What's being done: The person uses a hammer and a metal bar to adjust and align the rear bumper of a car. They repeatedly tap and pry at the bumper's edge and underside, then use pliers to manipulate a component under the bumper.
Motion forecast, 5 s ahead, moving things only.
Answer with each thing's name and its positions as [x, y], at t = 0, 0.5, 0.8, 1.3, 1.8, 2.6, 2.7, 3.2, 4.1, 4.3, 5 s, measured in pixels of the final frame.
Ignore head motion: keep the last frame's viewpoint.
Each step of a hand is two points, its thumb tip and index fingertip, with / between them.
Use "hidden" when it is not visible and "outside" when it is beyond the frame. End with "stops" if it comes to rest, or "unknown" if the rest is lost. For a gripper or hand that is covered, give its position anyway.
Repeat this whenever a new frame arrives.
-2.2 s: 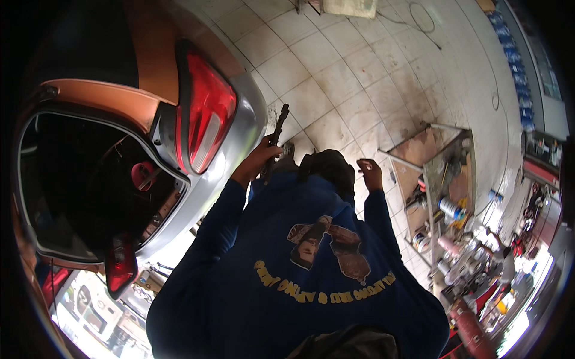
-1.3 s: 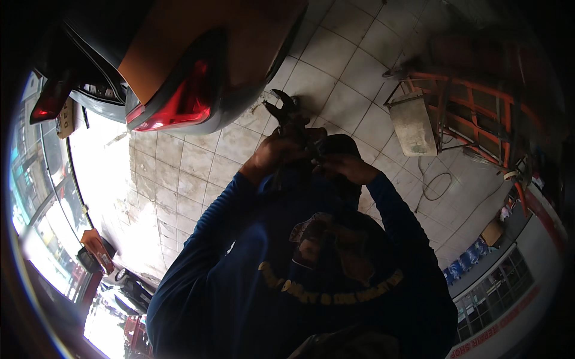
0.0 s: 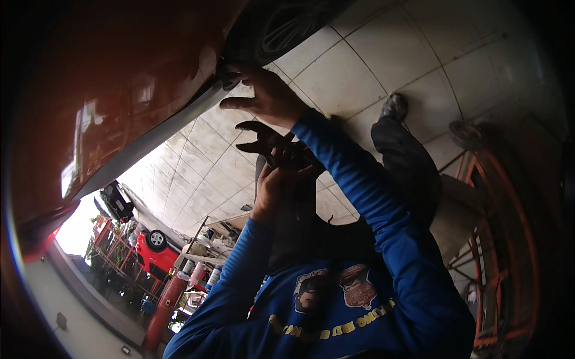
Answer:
metal locking pliers: [279, 148] [268, 117] [273, 107] [271, 91] [258, 78] [289, 117] [288, 115] [261, 84] [243, 74] stops
left hand: [294, 170]/[293, 139] [282, 138]/[286, 119] [288, 127]/[291, 106] [282, 107]/[278, 90] [282, 81]/[278, 79] [305, 129]/[304, 116] [305, 130]/[304, 116] [282, 95]/[271, 76] [268, 96]/[261, 81] [264, 93]/[255, 75] [249, 74]/[269, 57]
right hand: [224, 108]/[226, 71] [204, 115]/[191, 94] [206, 107]/[190, 85] [218, 95]/[201, 68] [225, 79]/[210, 58] [204, 106]/[190, 88] [205, 104]/[191, 87] [220, 93]/[200, 70] [297, 73]/[291, 78] [302, 74]/[300, 85] [305, 66]/[310, 77]

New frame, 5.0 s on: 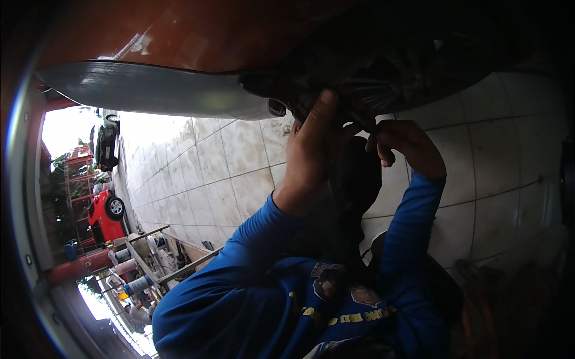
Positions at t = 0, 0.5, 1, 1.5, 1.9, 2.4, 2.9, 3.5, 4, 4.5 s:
metal locking pliers: [304, 97] [317, 85] [322, 88] [327, 89] [329, 85] [348, 83] [367, 102] [400, 160] [412, 170] [421, 180]
left hand: [320, 95]/[353, 94] [334, 91]/[350, 83] [334, 73]/[349, 73] [341, 69]/[345, 62] [340, 64]/[344, 61] [346, 65]/[356, 70] [356, 100]/[360, 81] [392, 174]/[402, 173] [403, 194]/[413, 196] [415, 197]/[422, 199]
right hand: [379, 133]/[373, 150] [388, 114]/[381, 123] [388, 114]/[382, 121] [389, 109]/[384, 118] [389, 106]/[386, 118] [396, 104]/[392, 108] [400, 108]/[394, 106] [379, 116]/[393, 93] [294, 90]/[303, 74] [352, 44]/[354, 60]

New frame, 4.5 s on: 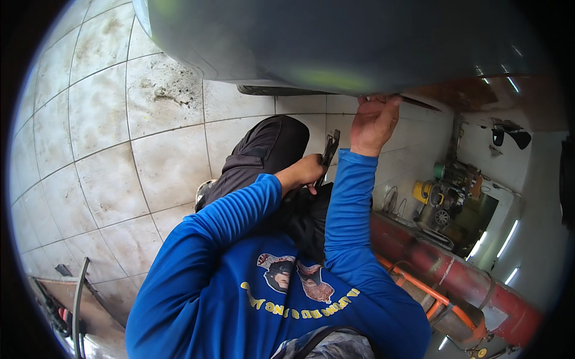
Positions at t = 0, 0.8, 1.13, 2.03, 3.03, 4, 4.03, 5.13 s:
metal locking pliers: [327, 157] hidden hidden hidden [292, 146] [291, 143] [291, 143] [282, 140]
left hand: [325, 170]/[324, 170] [329, 173]/[328, 173] [311, 161]/[310, 164] [303, 144]/[303, 148] [296, 152]/[298, 151] [297, 150]/[292, 147] [297, 150]/[291, 148] [285, 140]/[280, 137]
right hand: [401, 99]/[379, 94] [352, 94]/[366, 80] [339, 83]/[361, 62] [338, 80]/[347, 56] [350, 84]/[353, 67] [339, 86]/[351, 49] [339, 86]/[352, 48] [345, 91]/[350, 69]

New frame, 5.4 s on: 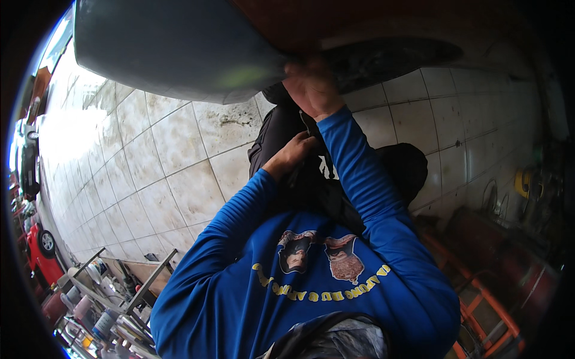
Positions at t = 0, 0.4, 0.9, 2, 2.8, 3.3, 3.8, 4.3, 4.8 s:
metal locking pliers: [315, 136] [317, 135] [320, 101] [325, 86] [326, 78] [334, 78] [352, 128] [330, 131] [352, 224]
left hand: [320, 139]/[324, 140] [320, 142]/[325, 134] [323, 120]/[323, 103] [329, 89]/[325, 68] [335, 63]/[323, 60] [339, 68]/[327, 59] [349, 107]/[326, 92] [296, 173]/[256, 148] [289, 273]/[264, 259]
right hand: [284, 69]/[282, 39] [283, 72]/[286, 32] [298, 69]/[299, 48] [312, 69]/[315, 48] [314, 66]/[313, 46] [342, 138]/[341, 77] [364, 114]/[346, 106] [335, 135]/[322, 131] [357, 227]/[334, 213]

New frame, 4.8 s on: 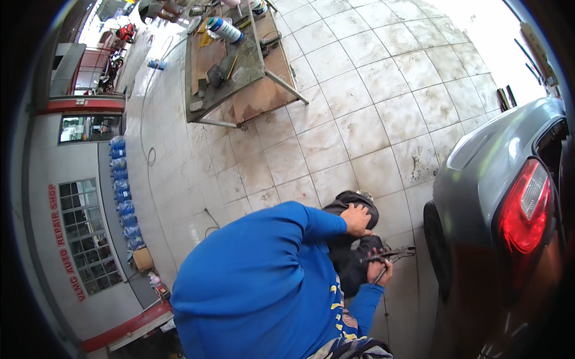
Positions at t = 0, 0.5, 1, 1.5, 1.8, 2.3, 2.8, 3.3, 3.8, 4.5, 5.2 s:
metal locking pliers: [386, 256] [368, 239] [321, 209] [272, 172] [277, 177] [306, 229] [351, 272] [404, 254] [429, 245] [431, 249] [432, 242]
flat metal bar: [196, 106] [196, 106] [196, 106] [196, 106] [196, 108] [265, 141] [363, 215] [425, 233] [427, 224] [443, 238] [443, 236]
left hand: [370, 234]/[367, 217] [339, 231]/[339, 222] [291, 188]/[291, 192] [207, 105]/[208, 124] [205, 107]/[207, 112] [257, 146]/[264, 143] [352, 203]/[359, 199] [415, 223]/[418, 219] [417, 218]/[421, 215] [437, 229]/[443, 223] [440, 230]/[442, 218]
right hand: [388, 259]/[388, 247] [372, 251]/[378, 230] [326, 216]/[332, 195] [271, 176]/[279, 162] [273, 181]/[283, 171] [294, 227]/[313, 220] [342, 268]/[358, 267] [397, 252]/[406, 253] [425, 242]/[435, 241] [425, 245]/[441, 245] [432, 234]/[442, 238]

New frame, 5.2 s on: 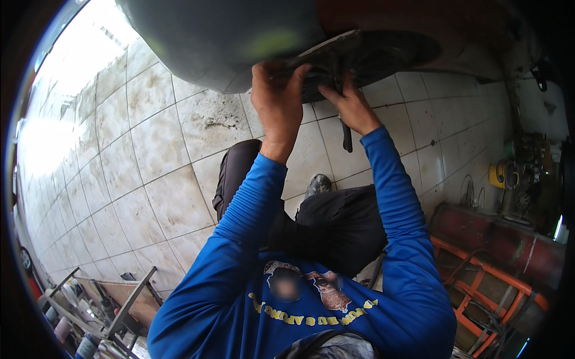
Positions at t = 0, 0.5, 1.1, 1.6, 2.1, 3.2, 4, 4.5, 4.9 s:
metal locking pliers: [339, 85] [337, 82] [335, 82] [332, 84] [336, 86] [329, 81] [326, 100] [333, 87] [330, 86]
flat metal bar: [319, 54] [321, 53] [320, 53] [321, 53] [328, 58] [322, 55] [267, 147] [271, 136] [283, 53]
left hand: [308, 66]/[280, 64] [299, 69]/[277, 68] [326, 115]/[333, 109] [327, 114]/[343, 112] [324, 112]/[341, 112] [310, 104]/[314, 106] [240, 158]/[237, 153] [246, 149]/[242, 148] [254, 84]/[245, 78]
right hand: [321, 87]/[331, 66] [319, 81]/[329, 66] [320, 82]/[326, 68] [319, 85]/[322, 69] [316, 85]/[318, 71] [317, 87]/[320, 73] [315, 86]/[313, 88] [317, 68]/[322, 67] [312, 76]/[312, 76]

